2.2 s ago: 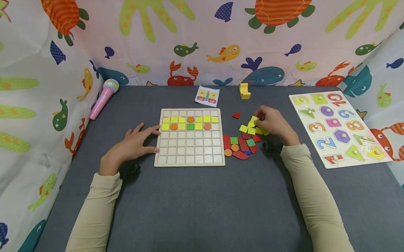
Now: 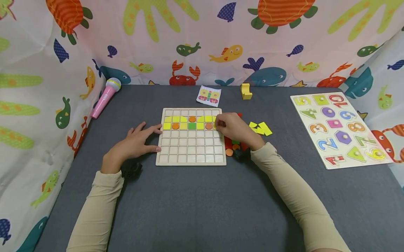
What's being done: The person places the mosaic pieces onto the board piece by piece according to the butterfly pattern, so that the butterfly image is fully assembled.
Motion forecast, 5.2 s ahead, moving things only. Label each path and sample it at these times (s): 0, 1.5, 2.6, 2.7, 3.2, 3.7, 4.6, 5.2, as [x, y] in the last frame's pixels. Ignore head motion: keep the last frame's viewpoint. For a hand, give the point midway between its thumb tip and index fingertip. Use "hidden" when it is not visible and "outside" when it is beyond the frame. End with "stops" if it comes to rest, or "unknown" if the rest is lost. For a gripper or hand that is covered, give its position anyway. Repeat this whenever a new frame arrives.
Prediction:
yellow quarter-circle tile: [253, 125] [253, 125] [251, 118] [247, 115] [219, 113] [195, 114] [167, 132] [166, 133]
right hand: [218, 128] [255, 123] [249, 118] [246, 116] [221, 113] [196, 114] [169, 130] [167, 131]

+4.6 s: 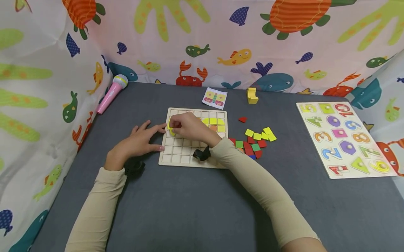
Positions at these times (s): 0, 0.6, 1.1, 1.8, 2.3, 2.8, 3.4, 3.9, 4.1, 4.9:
yellow square tile: [249, 132] [249, 132] [249, 132] [249, 132] [249, 132] hidden hidden [249, 132] [249, 132] [232, 121]
right hand: [174, 130] [172, 131] [174, 131] [174, 132] [182, 132] [211, 129] [243, 130] [252, 133] [250, 133] [235, 121]

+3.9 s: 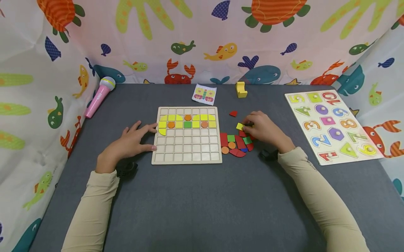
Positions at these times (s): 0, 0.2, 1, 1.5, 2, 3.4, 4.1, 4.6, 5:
yellow square tile: [240, 127] [239, 126] [222, 116] [195, 120] [177, 126] [170, 132] stops
right hand: [243, 127] [241, 127] [224, 116] [197, 119] [178, 124] [177, 134] [214, 127] [240, 125] [247, 129]

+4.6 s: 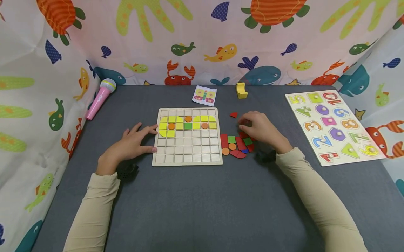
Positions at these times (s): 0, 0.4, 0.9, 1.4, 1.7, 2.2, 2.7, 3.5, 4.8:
yellow square tile: hidden [248, 129] [243, 121] [208, 120] [188, 125] [178, 132] stops
right hand: [240, 126] [248, 130] [244, 121] [210, 121] [191, 124] [180, 130] [181, 131] [196, 133] [244, 130]

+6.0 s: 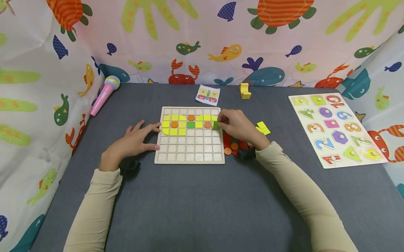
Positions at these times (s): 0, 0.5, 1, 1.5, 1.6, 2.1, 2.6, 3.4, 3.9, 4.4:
green square tile: [217, 125] [192, 130] stops
yellow square tile: [261, 125] [261, 125] [261, 125] [261, 125] [261, 125] hidden hidden [261, 125] [263, 125] [248, 118]
right hand: [219, 124] [195, 129] [193, 131] [202, 135] [206, 134] [234, 133] [249, 138] [263, 125] [263, 124] [250, 117]

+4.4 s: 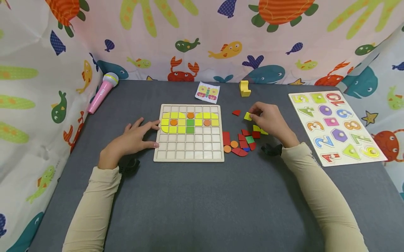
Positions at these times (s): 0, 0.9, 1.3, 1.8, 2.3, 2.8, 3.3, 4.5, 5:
yellow square tile: [248, 116] [199, 128] stops
yellow square tile: [264, 132] [264, 132] [264, 132] [264, 132] [264, 132] [264, 130] [264, 129] [245, 121] [223, 122]
right hand: [250, 115] [202, 127] [199, 128] [201, 132] [224, 126] [251, 126] [259, 127] [246, 120] [225, 121]

